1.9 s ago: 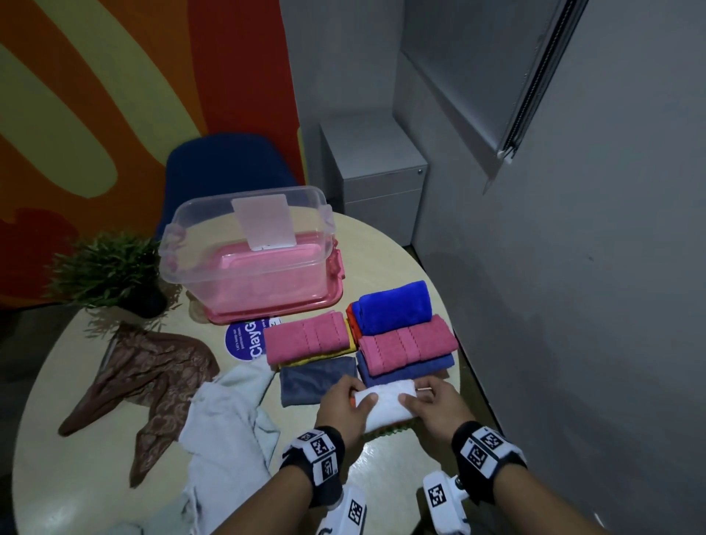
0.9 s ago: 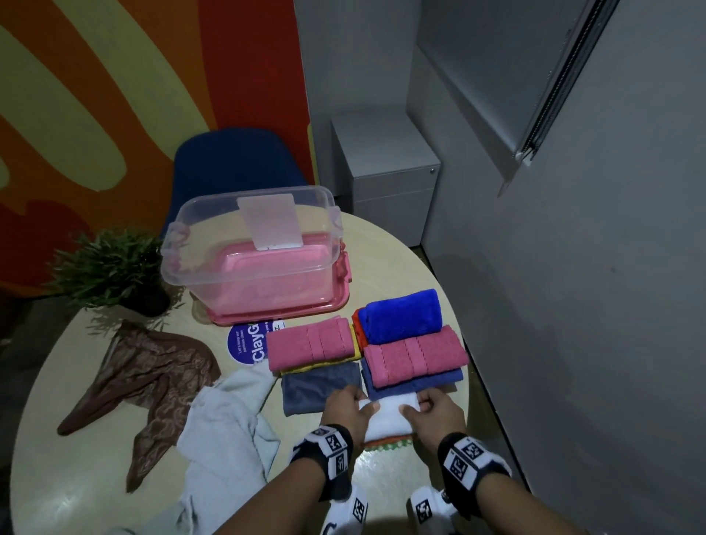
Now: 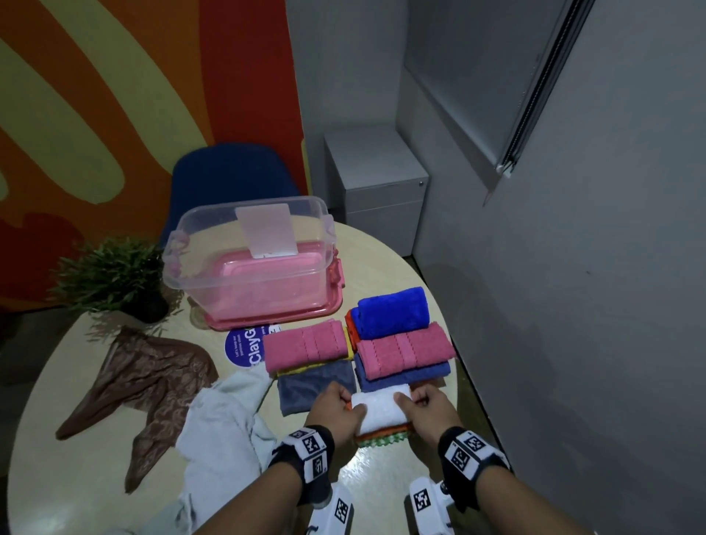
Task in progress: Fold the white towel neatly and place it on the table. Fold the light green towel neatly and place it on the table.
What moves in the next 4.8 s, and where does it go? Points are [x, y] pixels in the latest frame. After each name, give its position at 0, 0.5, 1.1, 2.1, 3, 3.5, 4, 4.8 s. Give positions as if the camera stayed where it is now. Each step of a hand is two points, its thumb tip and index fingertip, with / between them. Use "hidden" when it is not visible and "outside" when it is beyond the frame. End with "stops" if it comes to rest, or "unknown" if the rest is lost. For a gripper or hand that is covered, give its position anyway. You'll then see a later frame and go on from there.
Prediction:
light green towel: [163, 521] [163, 521] [163, 521] [163, 521] outside outside outside outside
left hand: [361, 402]/[350, 399] [358, 406]/[349, 403] [358, 403]/[346, 404] [252, 431]/[252, 426] [102, 448]/[112, 447] outside outside outside
right hand: [398, 394]/[409, 402] [397, 406]/[409, 401] [398, 402]/[413, 398] [299, 412]/[311, 421] [203, 492]/[221, 452] [79, 332]/[34, 326] [146, 270]/[83, 275] [32, 301]/[4, 289]

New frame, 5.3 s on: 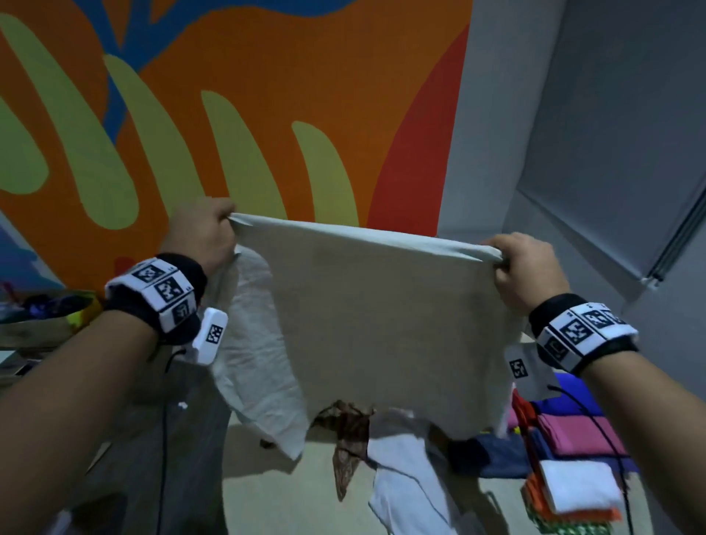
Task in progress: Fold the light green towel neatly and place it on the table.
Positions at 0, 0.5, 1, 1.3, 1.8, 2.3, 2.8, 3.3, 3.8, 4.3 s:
light green towel: [370, 325] [355, 341] [362, 341] [359, 329] [359, 429] [397, 446] [412, 400] [360, 318] [367, 483] [343, 490]
left hand: [219, 221]/[231, 228] [206, 252]/[214, 256] [222, 272]/[231, 263] [172, 199]/[179, 214] [290, 313]/[281, 341] [354, 368]/[386, 341] [355, 320]/[348, 323] [295, 256]/[311, 243] outside [292, 488]/[292, 498]
right hand: [502, 266]/[482, 254] [486, 279]/[475, 281] [506, 258]/[502, 267] [526, 238]/[527, 241] [436, 328]/[432, 346] [402, 365]/[403, 370] [414, 317]/[415, 312] [424, 264]/[418, 255] [440, 516]/[430, 517] [391, 469]/[385, 442]

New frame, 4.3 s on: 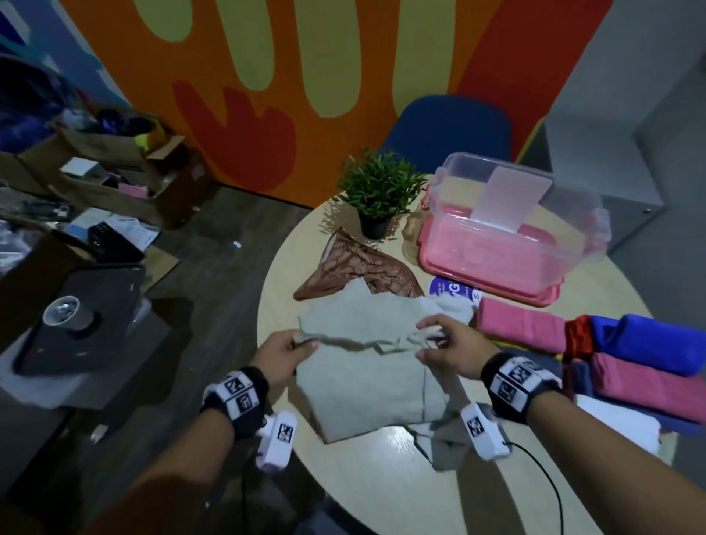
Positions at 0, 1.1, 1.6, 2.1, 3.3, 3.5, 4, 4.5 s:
light green towel: [364, 364] [362, 345] [358, 346] [357, 344] [366, 344] [366, 343] [360, 340] [351, 349]
left hand: [316, 344]/[315, 353] [332, 397]/[315, 371] [319, 431]/[312, 376] [316, 405]/[315, 390] [311, 405]/[306, 396] [312, 405]/[306, 393] [299, 390]/[308, 389] [280, 413]/[286, 395]
right hand: [416, 357]/[417, 332] [422, 358]/[431, 344] [412, 393]/[408, 355] [393, 389]/[411, 365] [443, 375]/[445, 375] [438, 371]/[443, 372] [431, 372]/[441, 352] [435, 395]/[417, 384]

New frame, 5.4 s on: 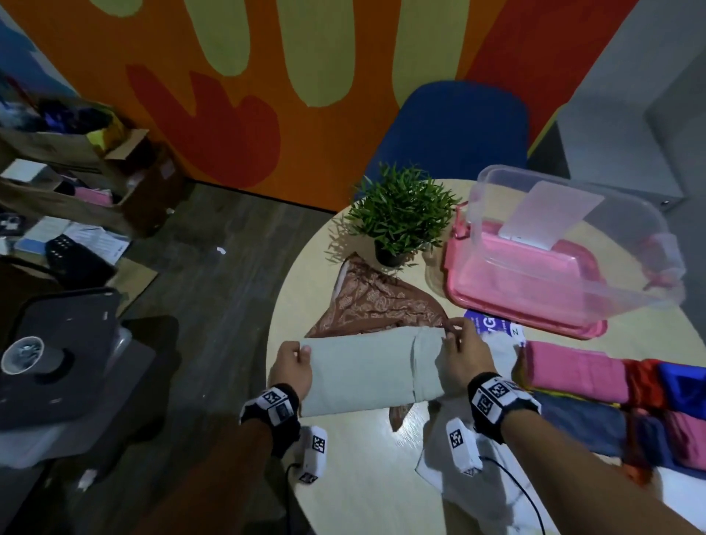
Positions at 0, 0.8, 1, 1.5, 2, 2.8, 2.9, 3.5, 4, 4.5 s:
light green towel: [375, 370] [375, 364] [380, 369] [380, 391] [414, 441] [402, 381] [398, 353] [350, 439] [345, 408] [342, 414]
left hand: [306, 345]/[301, 350] [311, 372]/[308, 348] [300, 379]/[308, 364] [319, 403]/[342, 383] [379, 457]/[386, 429] [395, 381]/[398, 352] [385, 348]/[391, 317] [340, 496]/[339, 481] [327, 394]/[330, 392] [316, 388]/[321, 382]
right hand: [449, 333]/[450, 324] [385, 417]/[374, 366] [358, 427]/[349, 387] [395, 411]/[381, 400] [433, 452]/[429, 453] [429, 375]/[418, 357] [427, 342]/[418, 324] [374, 494]/[372, 489] [371, 402]/[377, 395] [372, 399]/[374, 374]

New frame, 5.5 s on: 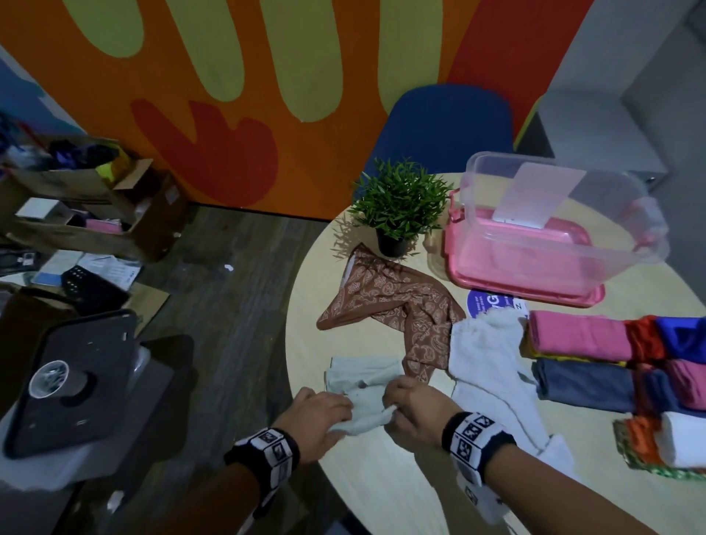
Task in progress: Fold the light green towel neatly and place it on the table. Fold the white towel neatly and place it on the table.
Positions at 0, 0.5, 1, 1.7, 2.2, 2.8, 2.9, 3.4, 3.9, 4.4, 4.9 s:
light green towel: [362, 394] [368, 395] [357, 393] [365, 399] [452, 373] [574, 369] [579, 373] [588, 374] [604, 374] [601, 383] [601, 383]
white terry towel: [496, 386] [496, 386] [496, 386] [496, 386] [496, 386] [496, 386] [496, 386] [496, 386] [496, 386] [498, 421] [492, 457]
left hand: [344, 427]/[354, 409] [340, 376]/[340, 380] [335, 378]/[335, 368] [352, 389]/[358, 373] [443, 369]/[436, 360] [558, 364]/[549, 361] [564, 368]/[553, 369] [575, 372]/[543, 357] [478, 343]/[491, 349] [450, 396]/[458, 364] [479, 380]/[489, 387]
right hand: [393, 410]/[384, 404] [397, 387]/[393, 370] [388, 406]/[379, 398] [388, 411]/[385, 391] [478, 385]/[483, 372] [606, 388]/[625, 385] [606, 392]/[620, 383] [564, 396]/[594, 368] [568, 393]/[572, 371] [514, 427]/[505, 425] [509, 415]/[509, 369]

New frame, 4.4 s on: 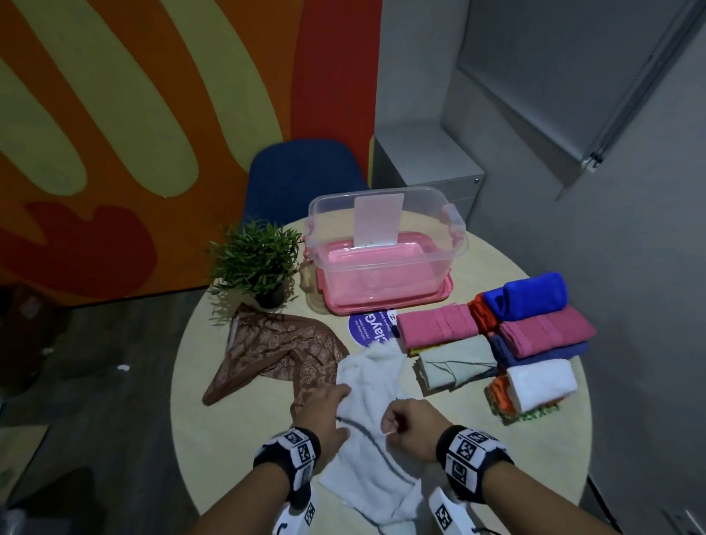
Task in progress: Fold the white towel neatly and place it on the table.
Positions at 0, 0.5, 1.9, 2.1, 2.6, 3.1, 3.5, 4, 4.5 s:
white terry towel: [370, 436] [357, 476] [352, 428] [349, 445] [367, 437] [351, 426] [348, 419] [337, 410] [327, 312]
left hand: [346, 425]/[348, 391] [354, 402]/[361, 406] [242, 484]/[264, 456] [266, 521]/[275, 491] [312, 406]/[315, 397] [322, 400]/[322, 360] [314, 399]/[312, 372] [301, 342]/[291, 345] [226, 291]/[228, 281]
right hand: [398, 432]/[389, 434] [387, 424]/[378, 381] [410, 430]/[389, 427] [414, 465]/[399, 464] [390, 470]/[420, 495] [385, 460]/[398, 477] [383, 460]/[405, 468] [409, 356]/[411, 357] [409, 262]/[412, 242]

